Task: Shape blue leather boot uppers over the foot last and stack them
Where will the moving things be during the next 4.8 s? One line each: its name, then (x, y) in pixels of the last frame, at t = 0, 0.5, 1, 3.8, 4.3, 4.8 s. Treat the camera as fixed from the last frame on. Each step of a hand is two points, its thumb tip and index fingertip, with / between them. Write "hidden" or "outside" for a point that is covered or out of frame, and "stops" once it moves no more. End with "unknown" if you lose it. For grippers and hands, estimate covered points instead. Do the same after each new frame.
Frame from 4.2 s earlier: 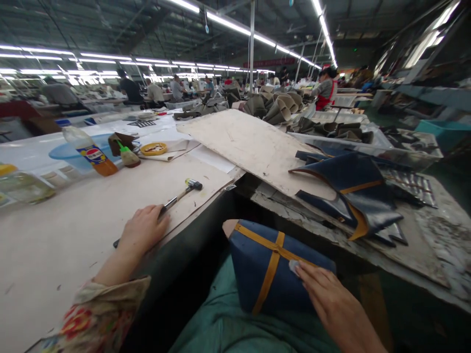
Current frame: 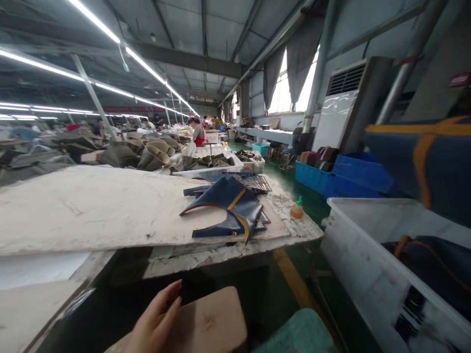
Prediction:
blue leather boot upper: (230, 204) (230, 204) (220, 206) (126, 344) outside outside
wooden foot last: (199, 324) (194, 330) (193, 328) outside outside outside
small gray smoothing tool: hidden (291, 227) (234, 221) (194, 253) (210, 280) (259, 323)
left hand: (176, 299)/(177, 285) (190, 304)/(195, 296) (189, 303)/(195, 299) outside outside outside/(156, 338)

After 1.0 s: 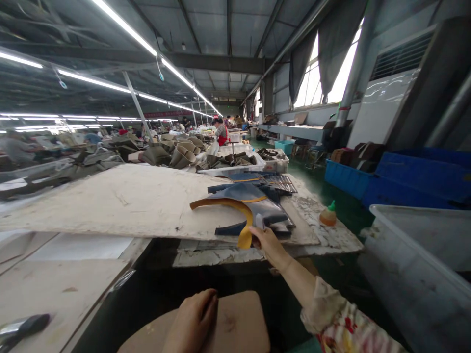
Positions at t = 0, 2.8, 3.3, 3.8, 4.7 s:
blue leather boot upper: (243, 206) outside outside outside outside
wooden foot last: (217, 326) outside outside outside outside
small gray smoothing tool: (258, 223) (220, 255) (234, 283) (285, 339) outside
left hand: (213, 300)/(218, 296) outside outside outside/(184, 330) outside/(247, 324)
right hand: (248, 234)/(246, 239) (199, 280)/(218, 273) (235, 294)/(220, 283) (286, 345)/(269, 328) outside/(265, 338)

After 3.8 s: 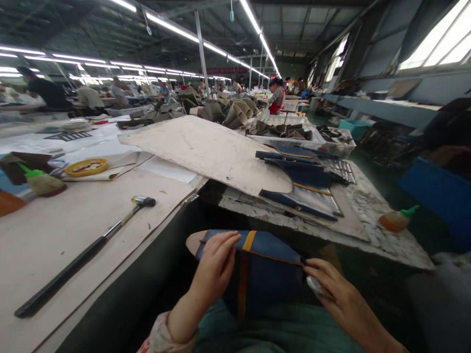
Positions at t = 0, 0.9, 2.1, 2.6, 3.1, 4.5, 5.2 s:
blue leather boot upper: (250, 270) (248, 273) (246, 269) (246, 266) (245, 275) (247, 271) (241, 274)
small gray smoothing tool: (315, 285) (307, 298) (304, 257) (273, 259) (255, 258) (251, 247) (236, 251)
left hand: (231, 252)/(241, 239) (270, 273)/(283, 260) (293, 281)/(296, 267) (265, 272)/(271, 259) (233, 276)/(242, 256) (241, 266)/(249, 257) (227, 261)/(235, 251)
right hand: (315, 289)/(300, 272) (300, 294)/(293, 277) (311, 277)/(305, 257) (280, 268)/(273, 259) (262, 269)/(255, 257) (258, 255)/(249, 248) (245, 259)/(235, 255)

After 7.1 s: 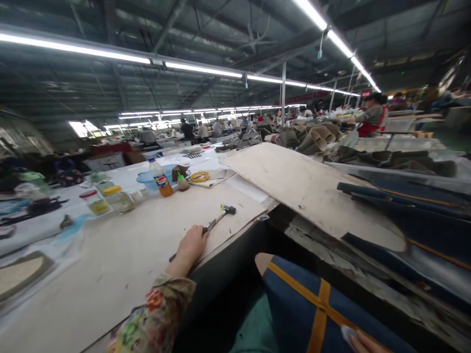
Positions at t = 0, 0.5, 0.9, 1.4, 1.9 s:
black-handled mallet: (205, 231) (256, 302) (277, 320) (281, 322) (296, 326)
blue leather boot upper: (323, 335) (324, 337) (330, 334) (327, 331) (334, 333)
small gray smoothing tool: (330, 317) (353, 342) (359, 348) (363, 349) outside
left hand: (207, 234)/(206, 235) (265, 300)/(261, 316) (285, 324)/(279, 338) (293, 330)/(290, 344) (306, 334)/(304, 343)

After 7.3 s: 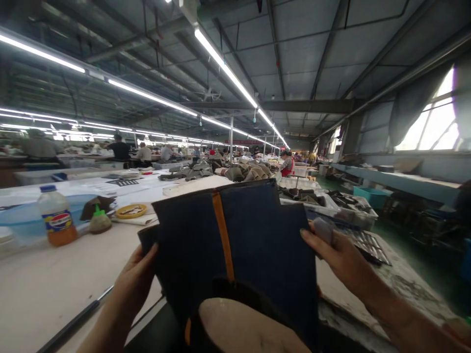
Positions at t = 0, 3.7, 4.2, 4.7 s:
blue leather boot upper: (235, 253) hidden hidden outside
small gray smoothing tool: (322, 230) hidden hidden outside

